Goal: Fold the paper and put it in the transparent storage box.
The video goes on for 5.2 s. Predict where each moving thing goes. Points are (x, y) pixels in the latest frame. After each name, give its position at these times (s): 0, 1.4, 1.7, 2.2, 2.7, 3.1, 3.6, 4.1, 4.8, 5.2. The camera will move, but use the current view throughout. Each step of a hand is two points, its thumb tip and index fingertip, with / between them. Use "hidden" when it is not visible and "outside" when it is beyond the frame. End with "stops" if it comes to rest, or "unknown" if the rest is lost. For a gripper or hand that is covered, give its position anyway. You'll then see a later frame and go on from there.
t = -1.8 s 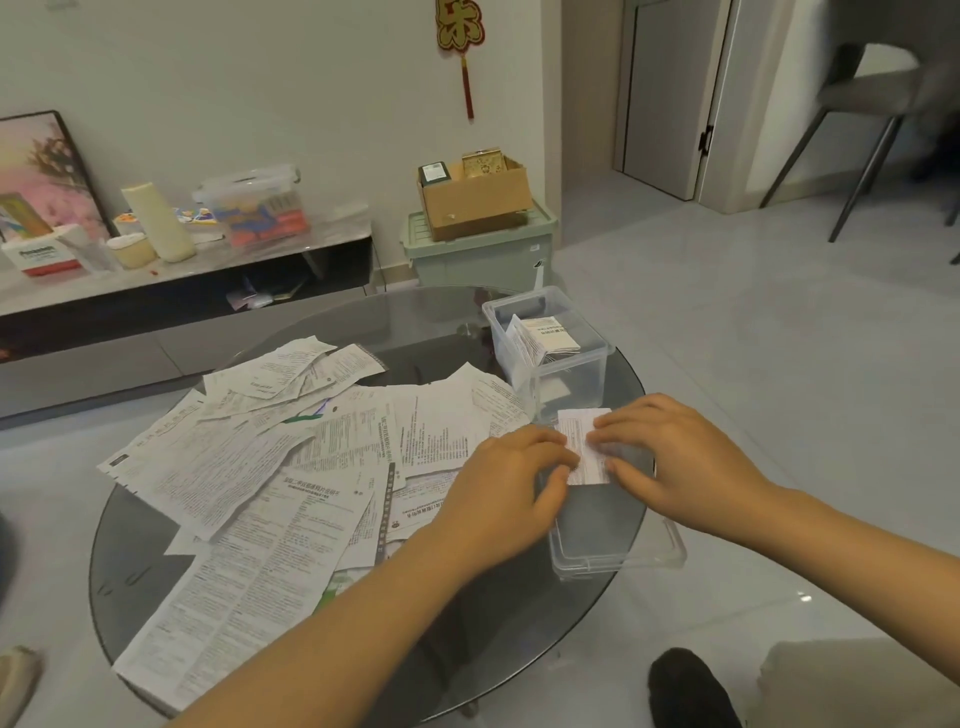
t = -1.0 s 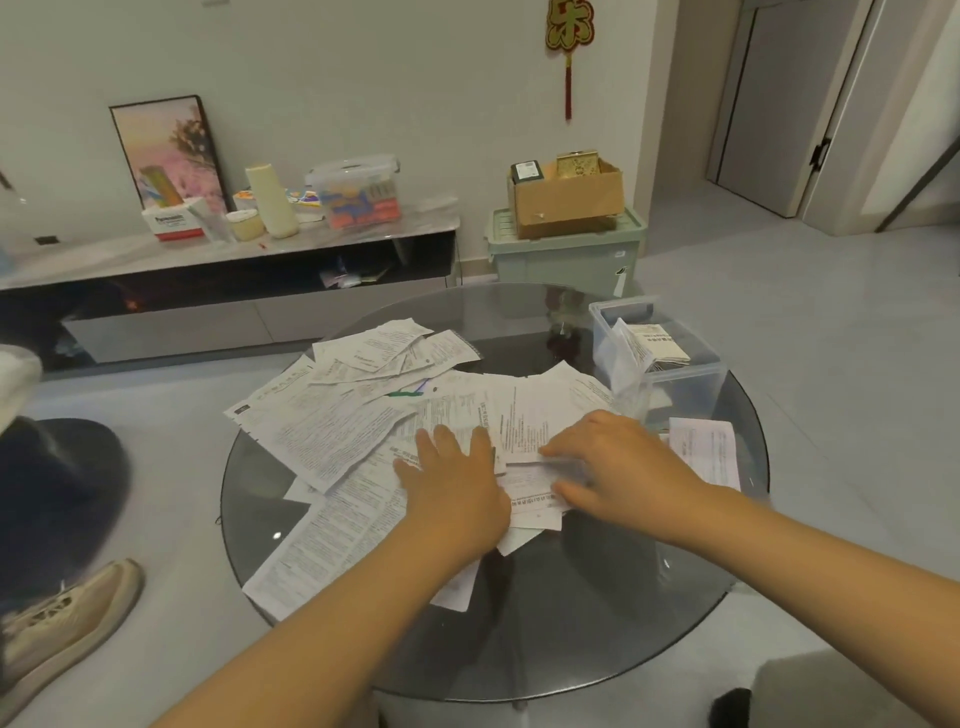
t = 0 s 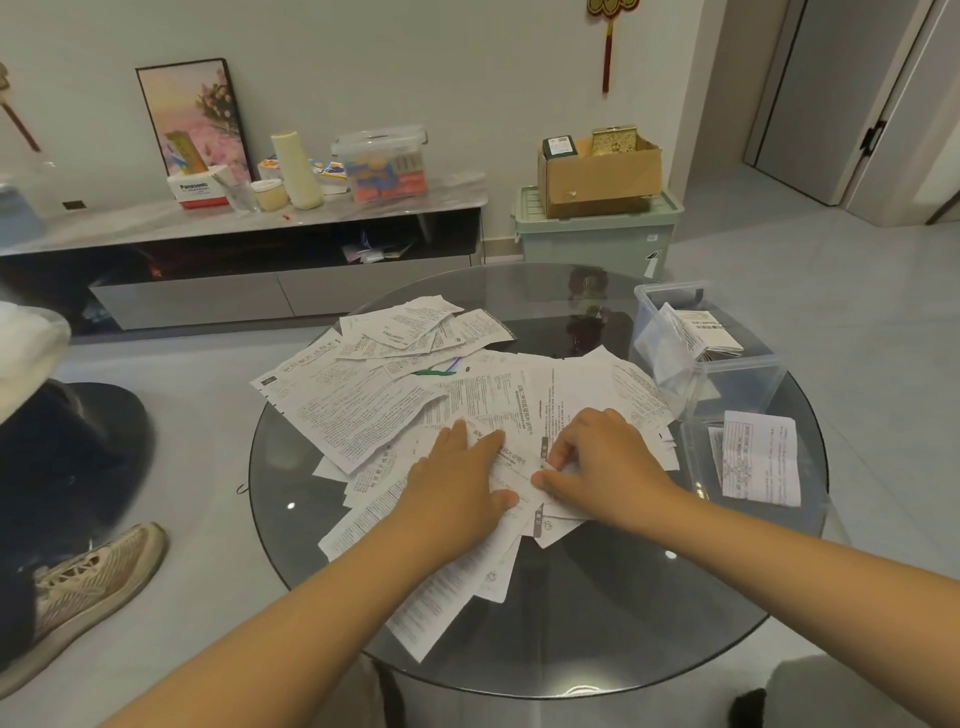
long two-column printed leaflet: (458, 525) (562, 503) (558, 503) (562, 481) (554, 465) (543, 474) (539, 475) (538, 480) (537, 478) (546, 480)
left hand: (515, 481)/(502, 414) (559, 609)/(575, 521) (558, 573)/(567, 540) (534, 499)/(513, 512) (553, 512)/(514, 388) (519, 509)/(499, 361) (536, 515)/(540, 466) (531, 496)/(535, 473) (531, 495)/(527, 481) (535, 518)/(540, 492)
right hand: (525, 468)/(548, 468) (572, 584)/(565, 549) (570, 575)/(560, 540) (583, 477)/(602, 491) (562, 496)/(573, 387) (583, 483)/(563, 396) (546, 521)/(549, 514) (547, 525)/(550, 523) (541, 514)/(550, 507) (566, 487)/(561, 483)

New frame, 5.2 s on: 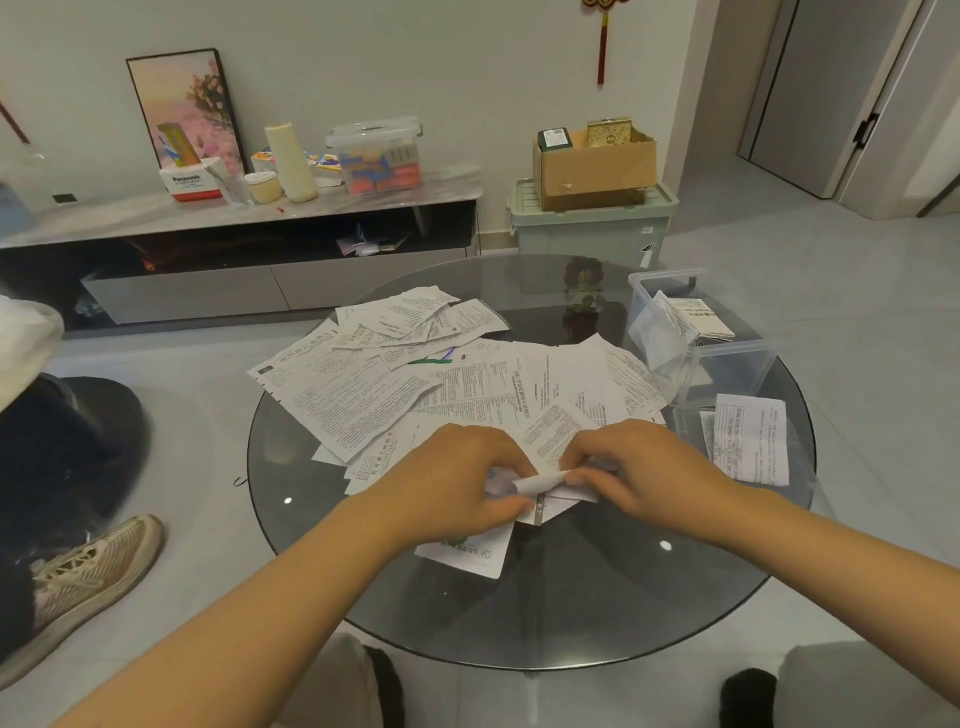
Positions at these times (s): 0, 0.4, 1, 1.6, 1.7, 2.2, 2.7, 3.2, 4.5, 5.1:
long two-column printed leaflet: (543, 459) (561, 469) (587, 465) (583, 491) (587, 499) (581, 493) (572, 474) (571, 472) (679, 412) (718, 448)
left hand: (533, 499)/(537, 475) (582, 508)/(561, 494) (593, 492)/(572, 420) (546, 466)/(562, 460) (568, 487)/(575, 482) (606, 557)/(584, 498) (572, 478)/(566, 468) (558, 493)/(558, 466) (717, 442)/(704, 379) (726, 458)/(732, 454)
right hand: (563, 469)/(558, 466) (583, 489)/(582, 494) (591, 492)/(611, 391) (599, 511)/(586, 460) (597, 529)/(582, 479) (595, 510)/(593, 514) (580, 484)/(583, 465) (583, 485)/(564, 455) (728, 403)/(725, 357) (722, 422)/(704, 399)

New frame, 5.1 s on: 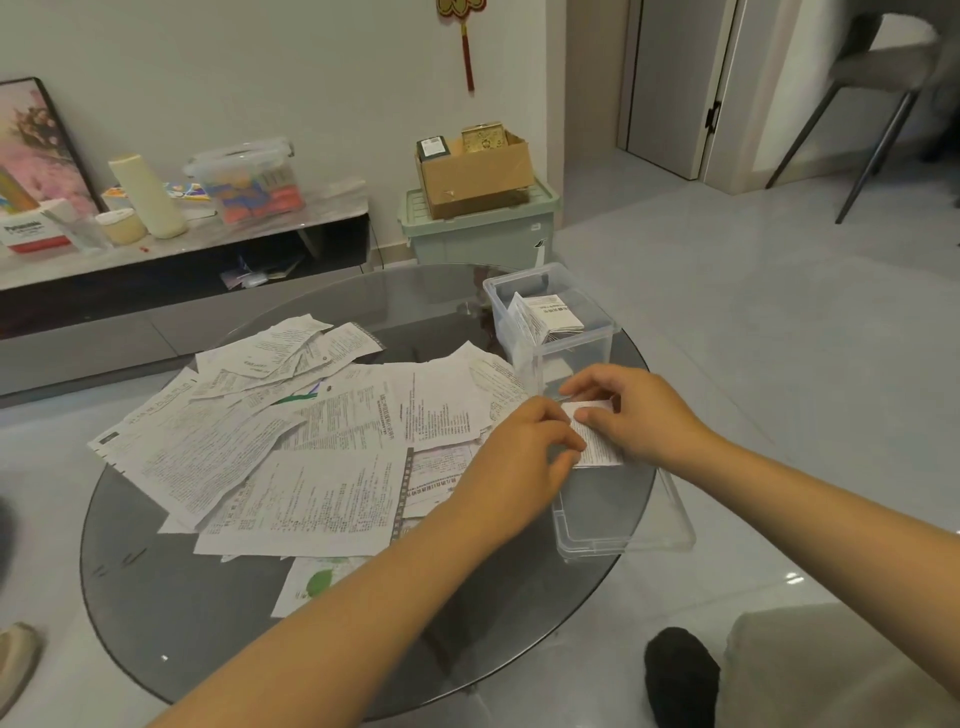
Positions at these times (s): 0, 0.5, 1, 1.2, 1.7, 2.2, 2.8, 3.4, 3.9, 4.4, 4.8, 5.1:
long two-column printed leaflet: (594, 432) (591, 437) (596, 433) (596, 429) (588, 435) (638, 423) stops
white leaflet with black stripe: (310, 501) (310, 501) (310, 501) (310, 501) (310, 501) (310, 501) (332, 502) (371, 487) (404, 483) (400, 496) (391, 485) (412, 508)
left hand: (576, 448)/(583, 443) (584, 450)/(586, 442) (567, 417)/(571, 410) (548, 417)/(554, 414) (537, 432)/(541, 431) (504, 427)/(506, 424) (398, 523)/(378, 450) (383, 549)/(404, 482) (381, 539)/(398, 482) (352, 502)/(379, 489) (339, 515)/(307, 423) (377, 560)/(377, 509)
right hand: (574, 413)/(556, 394) (581, 432)/(572, 402) (573, 413)/(559, 389) (562, 412)/(545, 390) (560, 443)/(547, 410) (497, 440)/(484, 402) (395, 501)/(378, 457) (407, 515)/(388, 503) (400, 515)/(390, 510) (365, 475)/(367, 466) (375, 514)/(368, 442) (391, 525)/(380, 457)

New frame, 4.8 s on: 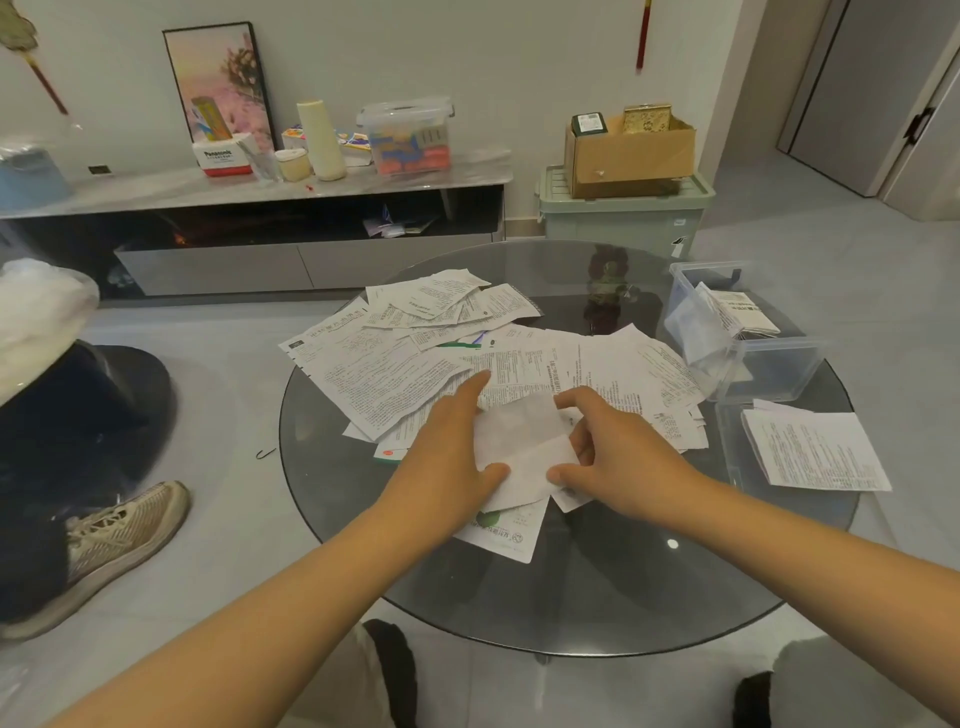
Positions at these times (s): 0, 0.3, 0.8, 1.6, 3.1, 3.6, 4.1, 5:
white leaflet with black stripe: (523, 447) (541, 474) (544, 463) (536, 457) (700, 417) (805, 426) (820, 431) (804, 462)
left hand: (510, 460)/(494, 368) (547, 511)/(544, 465) (523, 462)/(530, 467) (501, 461)/(510, 434) (675, 407)/(679, 414) (771, 439)/(784, 417) (760, 475)/(796, 429) (768, 475)/(766, 455)
right hand: (544, 468)/(544, 399) (557, 483)/(552, 416) (555, 469)/(557, 469) (559, 449)/(549, 424) (703, 410)/(698, 412) (828, 443)/(805, 426) (840, 451)/(815, 435) (825, 449)/(802, 452)

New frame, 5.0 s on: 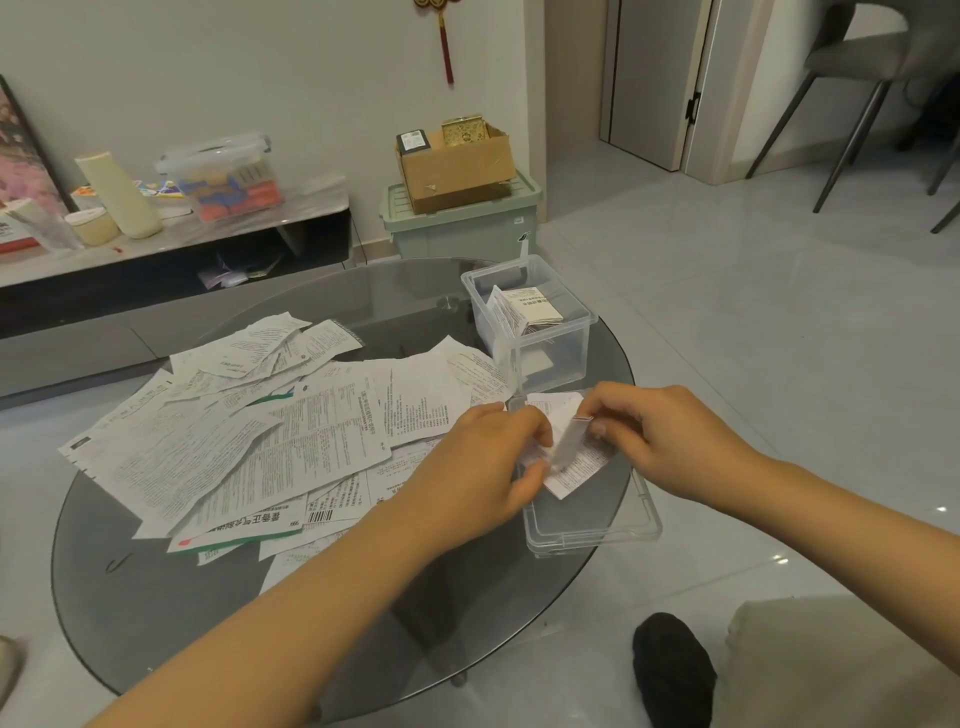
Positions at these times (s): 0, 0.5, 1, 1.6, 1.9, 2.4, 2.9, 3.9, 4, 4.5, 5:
small folded printed leaflet: (564, 447) (568, 448) (564, 453) (566, 434) (553, 412) (553, 412) (558, 386) hidden hidden hidden hidden
white leaflet with black stripe: (570, 440) (578, 422) (581, 425) (580, 396) (561, 446) (554, 460) (560, 409) (556, 425) (557, 425) (564, 430) (563, 430)
left hand: (552, 458)/(550, 438) (568, 495)/(560, 431) (528, 458)/(565, 425) (549, 441)/(541, 409) (536, 438)/(541, 413) (556, 457)/(538, 445) (559, 423)/(536, 415) (549, 440)/(555, 428) (550, 441)/(557, 427) (554, 453)/(554, 468) (554, 462)/(564, 441)
right hand: (593, 421)/(577, 428) (599, 403)/(582, 407) (608, 408)/(584, 409) (615, 401)/(593, 394) (589, 442)/(562, 428) (563, 455)/(551, 430) (565, 402)/(565, 356) (553, 434)/(545, 397) (557, 433)/(546, 397) (560, 420)/(549, 398) (567, 437)/(548, 396)

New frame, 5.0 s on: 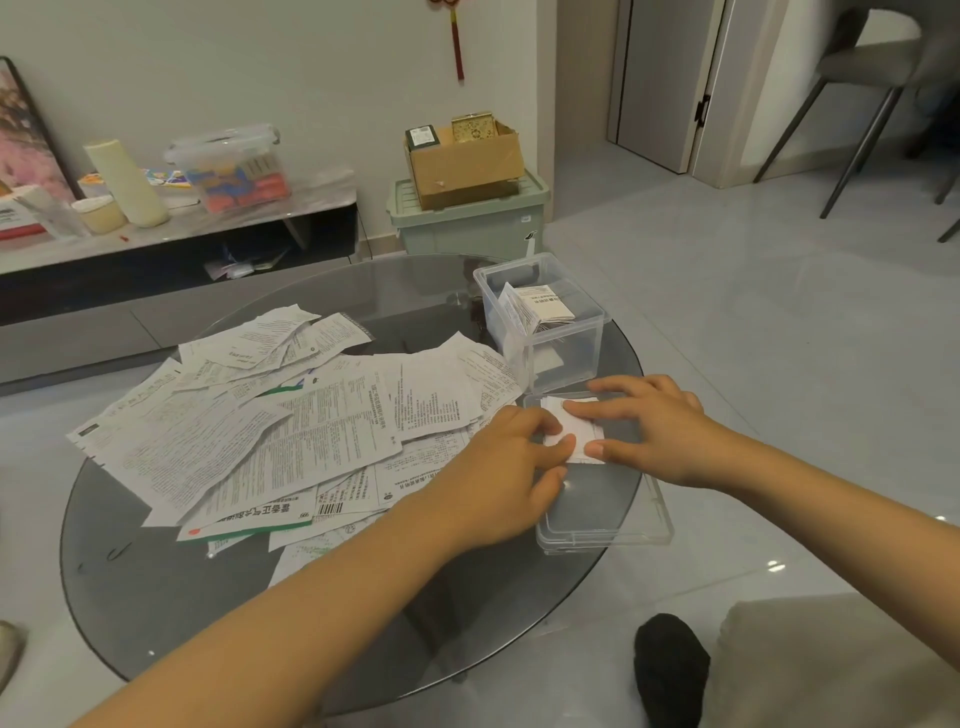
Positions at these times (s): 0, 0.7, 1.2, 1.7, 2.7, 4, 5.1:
small folded printed leaflet: hidden (580, 445) (582, 426) (587, 421) hidden hidden hidden
white leaflet with black stripe: (574, 429) (575, 411) (631, 421) (667, 376) (551, 423) (530, 423) (530, 423)
wide densely printed leaflet: (306, 441) (306, 441) (306, 441) (306, 441) (306, 441) (377, 474) (376, 483)
left hand: (565, 460)/(575, 440) (553, 445)/(574, 422) (571, 449)/(594, 430) (572, 443)/(587, 426) (482, 423)/(494, 413) (329, 451)/(363, 459) (378, 520)/(370, 504)
right hand: (578, 436)/(559, 394) (582, 416)/(560, 362) (624, 420)/(606, 393) (649, 371)/(655, 373) (496, 442)/(491, 379) (395, 469)/(407, 456) (358, 520)/(357, 498)

